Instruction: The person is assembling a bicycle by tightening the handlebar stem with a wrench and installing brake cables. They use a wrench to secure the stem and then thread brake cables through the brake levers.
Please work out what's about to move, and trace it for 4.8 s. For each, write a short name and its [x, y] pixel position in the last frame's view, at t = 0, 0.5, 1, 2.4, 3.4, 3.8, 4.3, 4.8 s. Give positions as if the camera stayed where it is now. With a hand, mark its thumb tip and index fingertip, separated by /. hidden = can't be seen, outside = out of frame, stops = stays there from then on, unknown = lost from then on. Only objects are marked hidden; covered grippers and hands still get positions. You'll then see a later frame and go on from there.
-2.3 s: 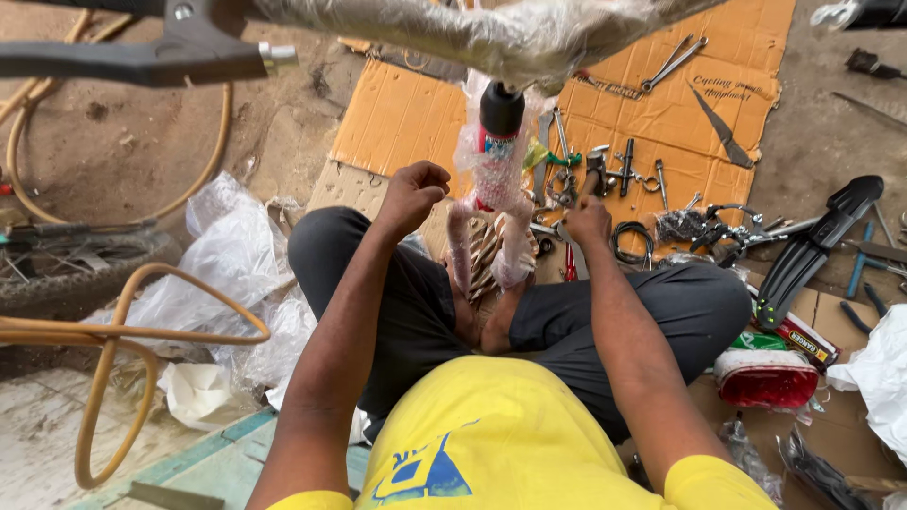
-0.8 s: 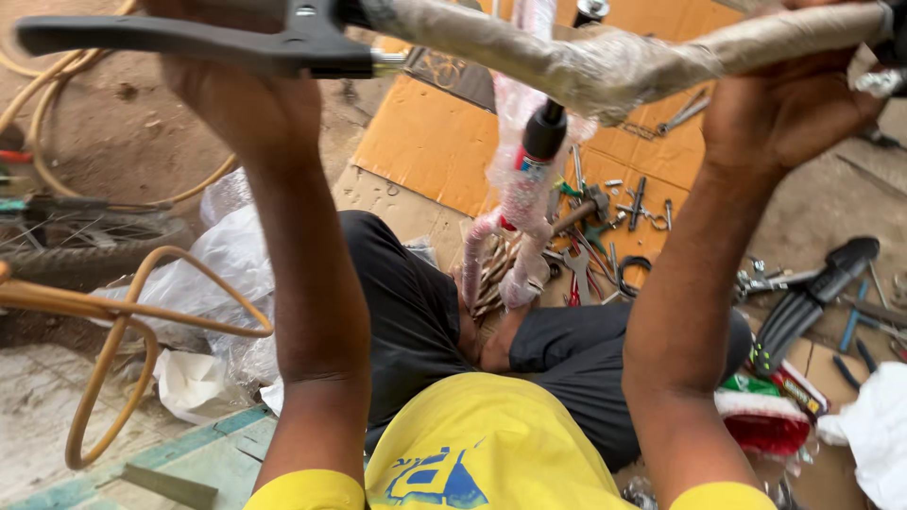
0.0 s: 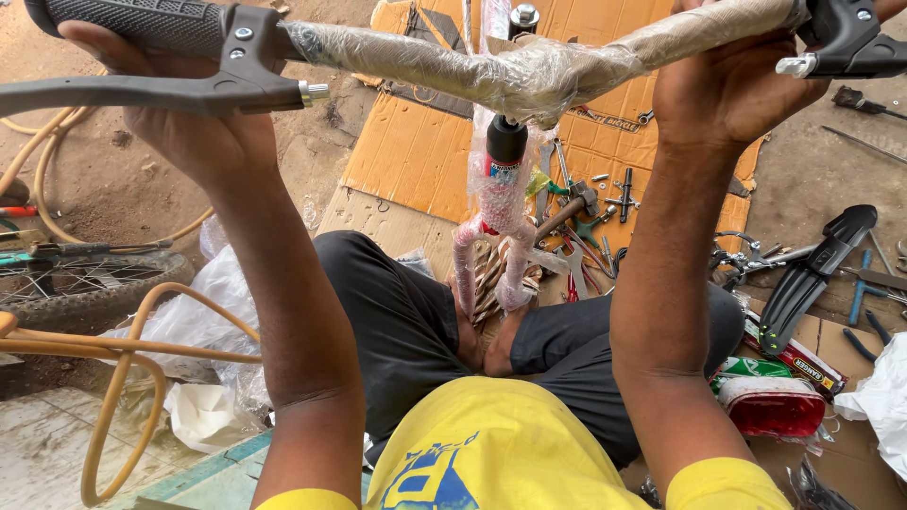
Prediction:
plastic-wrapped bicycle frame with handlebar: [531, 78] [524, 84] [525, 76] [559, 132] [564, 129] [558, 131] [568, 129] [566, 132]
left hand: [113, 71]/[81, 10] [103, 68]/[93, 6] [477, 62]/[500, 53] [486, 64]/[517, 64] [496, 67]/[526, 66] [496, 68]/[529, 72] [490, 67]/[519, 71] [498, 66]/[531, 73]
right hand: [842, 35]/[805, 21] [844, 52]/[834, 22] [561, 36]/[534, 39] [546, 40]/[533, 6] [549, 38]/outside [528, 33]/[527, 6] [532, 45]/[527, 5] [550, 34]/[541, 11]

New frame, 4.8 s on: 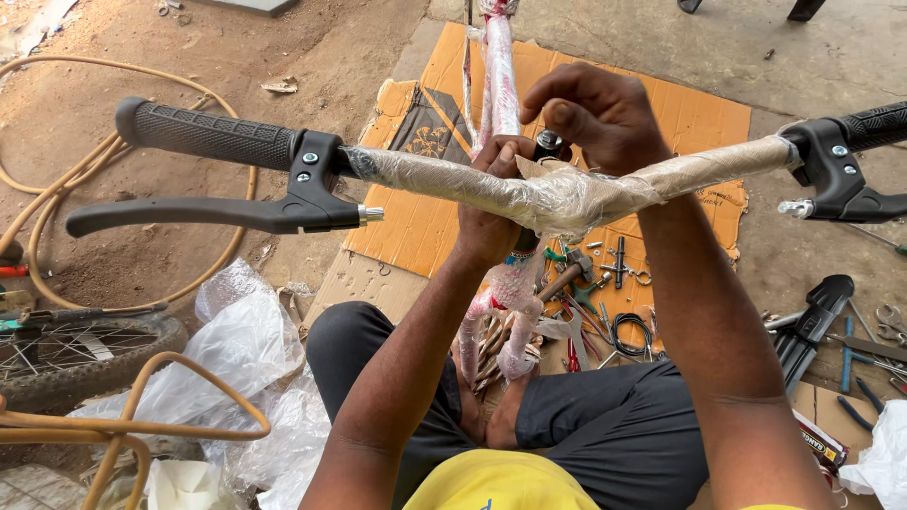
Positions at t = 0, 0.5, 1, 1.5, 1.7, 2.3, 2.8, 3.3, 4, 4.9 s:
plastic-wrapped bicycle frame with handlebar: [564, 198] [567, 200] [563, 197] [556, 185] [544, 180] [521, 204] [529, 207] [536, 210] [563, 219] [591, 229]
flat steel headset spanner: [571, 331] [571, 331] [571, 331] [571, 331] [571, 331] [576, 330] [578, 330] [558, 318] [566, 322] hidden
left hand: [508, 147]/[537, 153] [505, 147]/[532, 151] [501, 148]/[529, 152] [550, 183]/[541, 159] [527, 182]/[521, 179] [509, 174]/[506, 174] [521, 180]/[522, 184] [519, 172]/[536, 177] [535, 153]/[572, 160] [577, 177]/[603, 175]
right hand: [557, 126]/[548, 105] [542, 133]/[546, 104] [562, 126]/[549, 104] [622, 135]/[619, 144] [637, 248]/[629, 256] [576, 269]/[570, 267] [517, 328]/[517, 318] [553, 305]/[556, 298] [536, 346]/[549, 337] [657, 395]/[635, 396]

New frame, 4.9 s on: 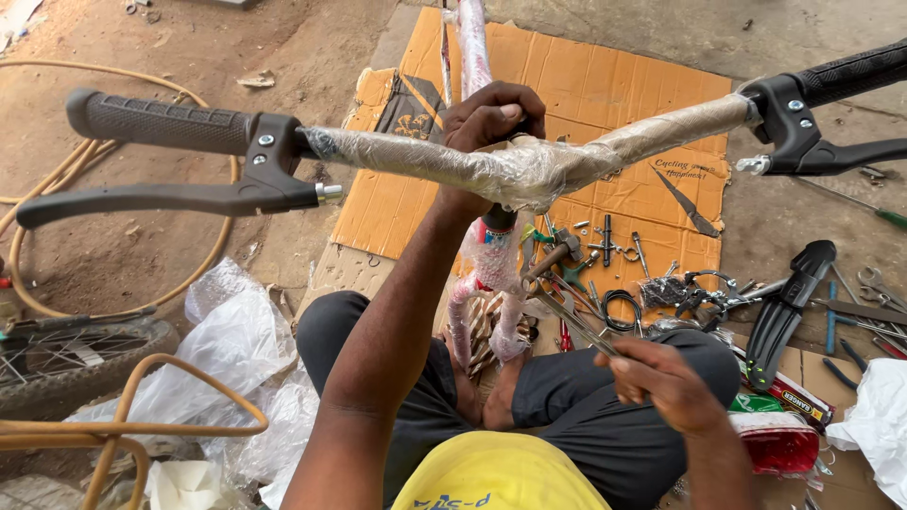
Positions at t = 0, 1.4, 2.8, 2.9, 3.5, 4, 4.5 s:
plastic-wrapped bicycle frame with handlebar: [527, 173] [536, 168] [532, 174] [540, 164] [539, 184] [542, 179] [532, 191]
long silver wrench: [578, 323] [440, 69] [510, 118] [476, 122] [590, 100] [640, 91] [596, 172]
left hand: [506, 113]/[536, 110] [499, 91]/[527, 93] [522, 92]/[519, 84] [520, 92]/[516, 84] [525, 105]/[521, 95] [522, 80]/[517, 73] [506, 76]/[515, 84]
right hand: [620, 359]/[599, 363] [263, 60]/[282, 51] [456, 303]/[460, 268] [300, 283]/[299, 269] [283, 37]/[293, 35] [738, 74]/[746, 67] [597, 265]/[604, 237]

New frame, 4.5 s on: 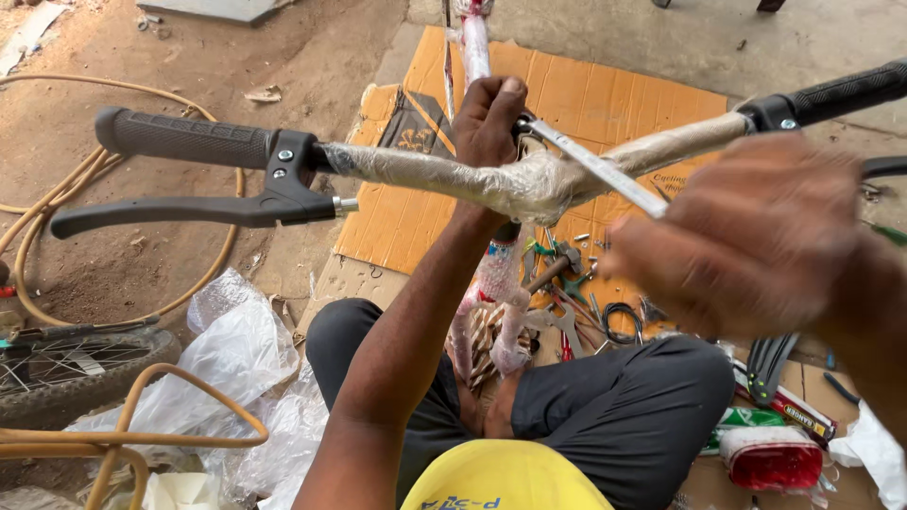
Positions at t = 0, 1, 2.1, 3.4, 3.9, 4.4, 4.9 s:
plastic-wrapped bicycle frame with handlebar: [536, 187] [509, 166] [529, 151] [519, 155] [512, 160] [517, 173] [520, 171]
left hand: [510, 74]/[519, 82] [498, 74]/[502, 78] [505, 100]/[540, 110] [487, 63]/[518, 90] [486, 82]/[515, 109] [490, 95]/[520, 116] [469, 77]/[516, 108]
right hand: [598, 258]/[606, 230] outside/[665, 3] [544, 289]/[540, 292] [547, 258]/[549, 258] [562, 216]/[564, 217] [566, 208]/[565, 207] [596, 10]/outside

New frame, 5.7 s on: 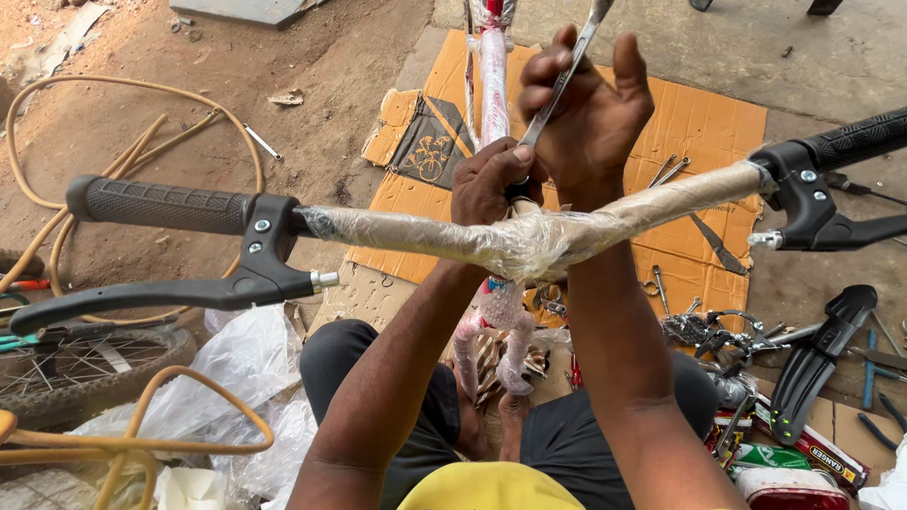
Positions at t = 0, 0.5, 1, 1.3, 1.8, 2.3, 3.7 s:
plastic-wrapped bicycle frame with handlebar: [536, 244] [533, 244] [528, 238] [525, 242] [536, 247] [525, 246] [517, 242]
silver ring spanner: [564, 74] [603, 168] [505, 92] [574, 119] [522, 80] [509, 90] [523, 84]
right hand: [628, 35]/[580, 40] [734, 138]/[723, 112] outside/[509, 14] [662, 25]/[651, 64] outside outside outside/[560, 4]

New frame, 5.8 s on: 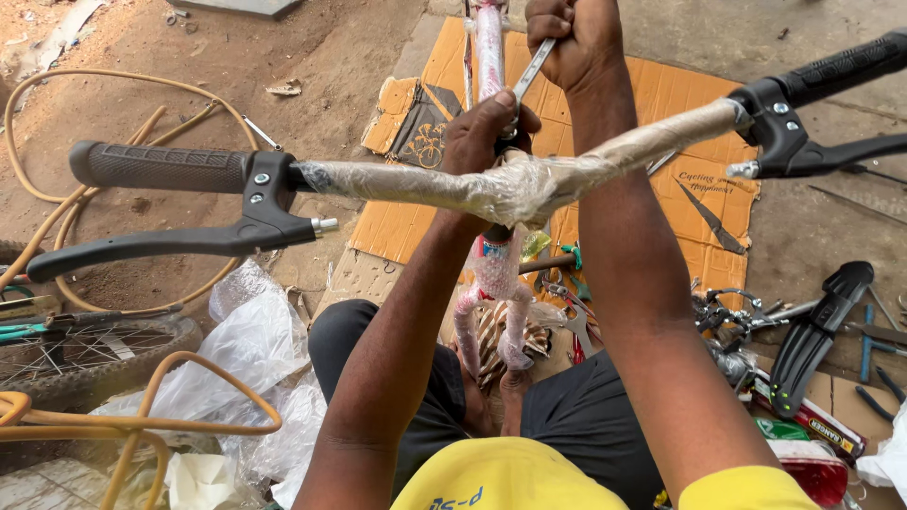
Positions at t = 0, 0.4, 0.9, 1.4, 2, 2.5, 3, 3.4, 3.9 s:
plastic-wrapped bicycle frame with handlebar: [522, 188] [533, 212] [521, 180] [582, 198] stops
coil of black brake cables: hidden hidden [646, 320] [646, 320] [613, 297] [615, 305] [566, 310] [561, 298] [575, 319]
left hand: [501, 99]/[523, 132] [499, 120]/[520, 136] [510, 238]/[484, 210] [556, 283]/[555, 273] [574, 300]/[570, 294] [584, 304]/[573, 267] [550, 288]/[554, 271] [552, 291]/[555, 275] [537, 280]/[576, 282]

